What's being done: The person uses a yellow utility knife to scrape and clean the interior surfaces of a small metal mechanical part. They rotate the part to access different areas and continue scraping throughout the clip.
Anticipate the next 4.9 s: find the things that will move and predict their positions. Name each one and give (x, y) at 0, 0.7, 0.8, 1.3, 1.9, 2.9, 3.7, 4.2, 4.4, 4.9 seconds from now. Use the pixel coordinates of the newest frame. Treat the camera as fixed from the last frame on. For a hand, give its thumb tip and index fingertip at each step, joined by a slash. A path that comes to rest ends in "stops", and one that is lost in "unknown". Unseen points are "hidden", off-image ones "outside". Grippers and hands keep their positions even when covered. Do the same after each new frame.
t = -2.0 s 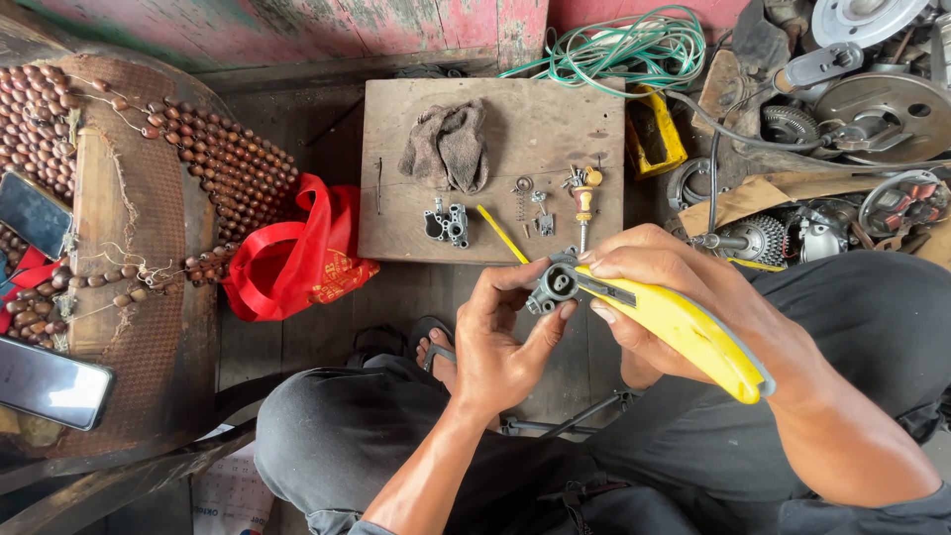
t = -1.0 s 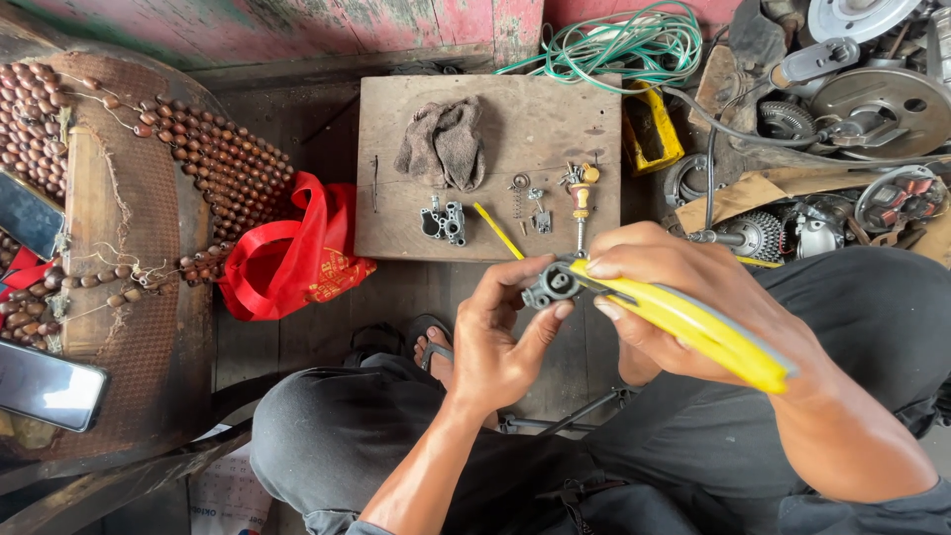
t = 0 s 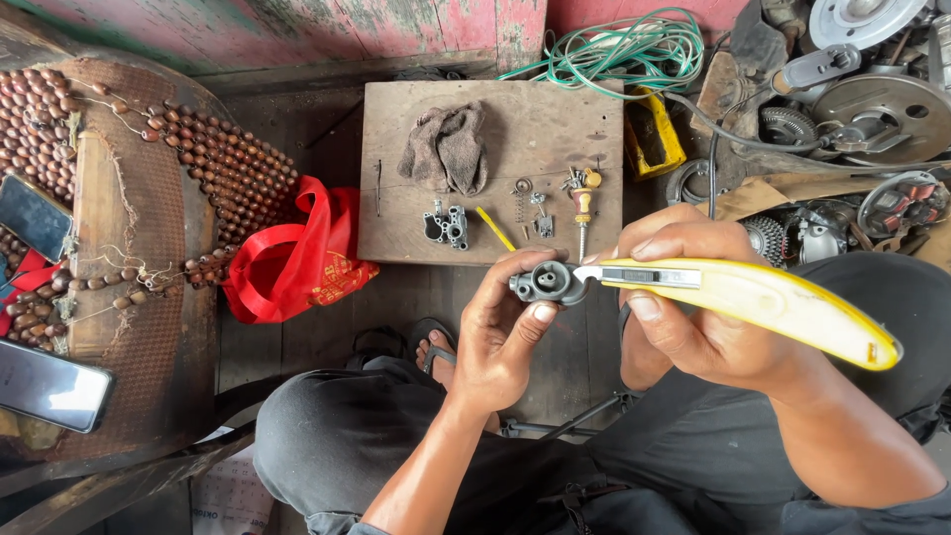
yellow utility knife: (746, 294) (714, 318) (710, 324) (693, 327) (654, 327) (641, 351) (639, 349) (635, 358) (637, 357) (631, 364)
gray cylindrical metal part: (550, 282) (539, 287) (535, 288) (544, 285) (542, 274) (531, 270) stops
left hand: (550, 305)/(552, 259) (514, 299)/(527, 251) (507, 299)/(528, 249) (518, 295)/(544, 241) (533, 294)/(539, 243) (530, 290)/(525, 242) (526, 289)/(536, 255) (519, 287)/(537, 260) (522, 291)/(540, 260) (518, 293)/(535, 272)
right hand: (643, 292)/(650, 254) (617, 317)/(635, 276) (609, 318)/(623, 282) (600, 327)/(610, 288) (586, 329)/(582, 288) (569, 338)/(573, 305) (558, 329)/(556, 308) (560, 330)/(556, 312) stops

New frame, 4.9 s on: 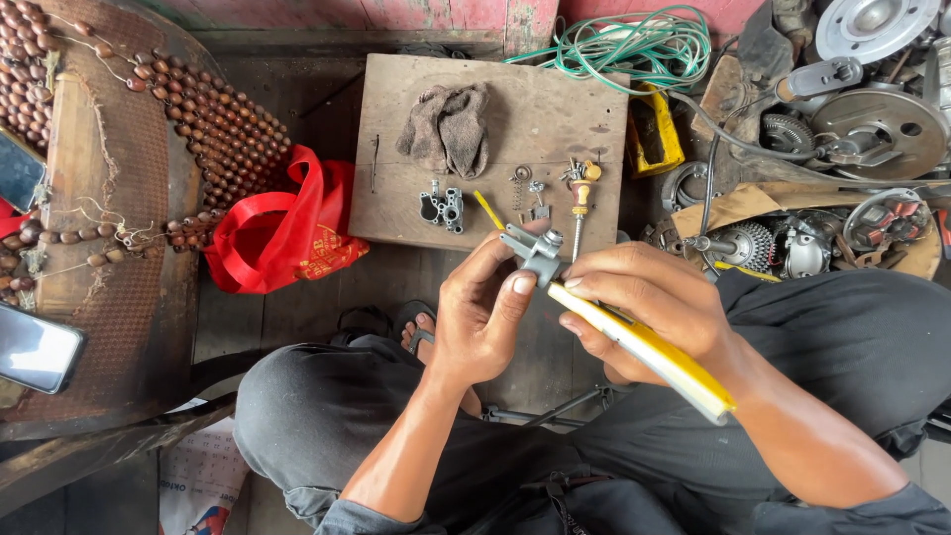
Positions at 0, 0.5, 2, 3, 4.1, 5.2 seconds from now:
yellow utility knife: (642, 348) (653, 342) (654, 355) (657, 367) (662, 371) (748, 357)
left hand: (529, 271)/(546, 252) (527, 273)/(539, 240) (519, 281)/(526, 243) (510, 277)/(527, 231) (517, 273)/(524, 229) (522, 280)/(546, 208)
right hand: (566, 313)/(562, 290) (576, 311)/(575, 289) (578, 316)/(578, 297) (579, 328)/(574, 308) (596, 318)/(584, 303) (664, 296)/(672, 260)

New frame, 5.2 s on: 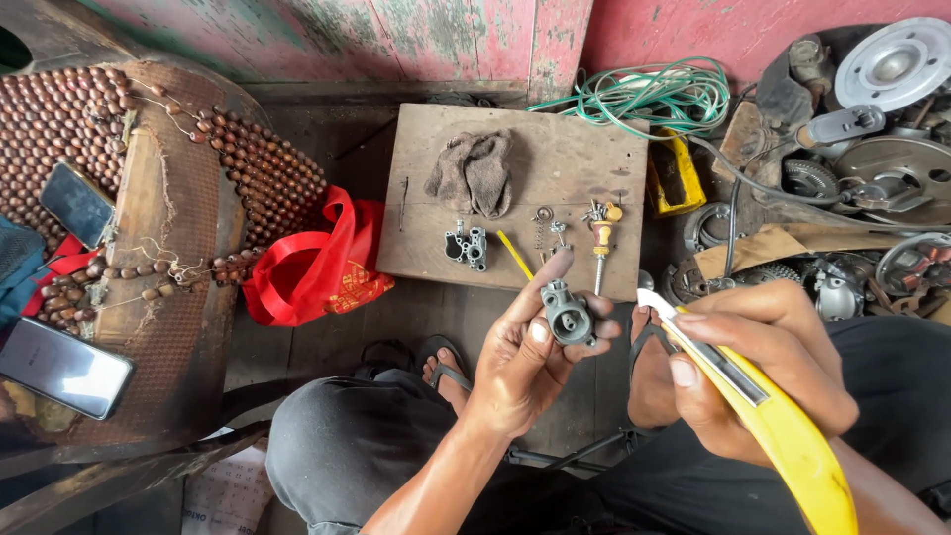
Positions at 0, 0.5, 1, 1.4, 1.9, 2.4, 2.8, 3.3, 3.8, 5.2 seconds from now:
yellow utility knife: (767, 416) (758, 407) (751, 398) (791, 381) (780, 346) (771, 379) (750, 364) (732, 360) (734, 365) (809, 381)
gray cylindrical metal part: (568, 315) (569, 314) (572, 319) (581, 328) (588, 335) (586, 327) (592, 325) (597, 329) (598, 331) (593, 362)
left hand: (544, 328)/(567, 257) (545, 320)/(572, 273) (547, 321)/(587, 274) (556, 329)/(593, 281) (560, 325)/(611, 302) (559, 329)/(591, 297) (570, 330)/(585, 297) (577, 330)/(594, 285) (575, 331)/(601, 291) (567, 343)/(624, 313)
right hand: (682, 352)/(689, 317) (673, 363)/(692, 322) (662, 361)/(677, 324) (680, 360)/(678, 320) (666, 346)/(673, 317) (677, 349)/(673, 312) (656, 348)/(658, 312) (651, 345)/(652, 308) (651, 351)/(653, 311) (698, 374)/(710, 328)

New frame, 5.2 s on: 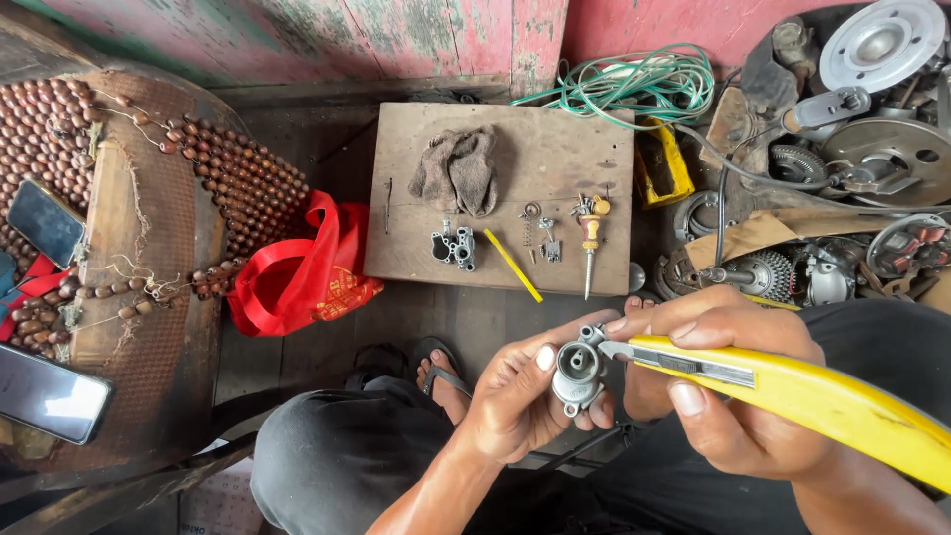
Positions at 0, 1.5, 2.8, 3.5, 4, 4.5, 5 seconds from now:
yellow utility knife: (795, 392) (746, 356) (774, 363) (735, 382) (757, 381) (727, 381) (753, 385)
left hand: (550, 353)/(609, 318) (569, 363)/(621, 347) (561, 357)/(618, 331) (571, 361)/(617, 330) (557, 362)/(614, 331) (563, 357)/(613, 333) (553, 354)/(614, 339)
right hand: (682, 385)/(692, 339) (653, 358)/(633, 320) (660, 360)/(656, 320) (645, 380)/(624, 330) (650, 377)/(641, 333) (639, 381)/(618, 332) (642, 376)/(636, 334)

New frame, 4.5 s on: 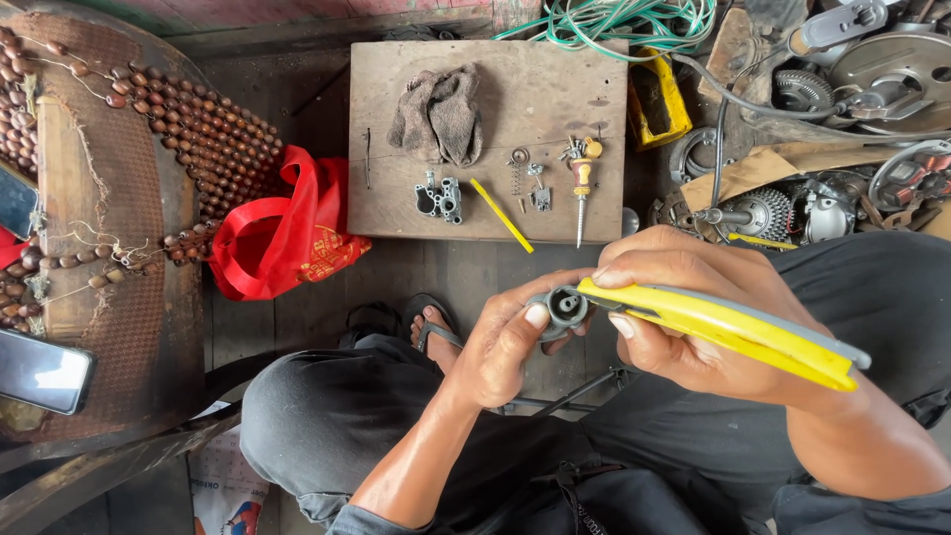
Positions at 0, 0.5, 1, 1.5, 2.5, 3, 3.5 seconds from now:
yellow utility knife: (719, 321) (747, 323) (716, 326) (762, 318) (690, 359) (697, 360) (755, 344)
gray cylindrical metal part: (565, 309) (558, 312) (550, 304) (549, 300) stops
left hand: (546, 305)/(600, 277) (535, 302)/(601, 283) (570, 323)/(598, 275) (564, 324)/(559, 279) (577, 316)/(544, 269) (578, 316)/(545, 275) (573, 317)/(556, 273)
right hand: (625, 326)/(603, 274) (628, 320)/(621, 275) (619, 324)/(607, 270) (644, 309)/(639, 266) (607, 339)/(597, 282) (614, 336)/(601, 282) (636, 313)/(642, 273)

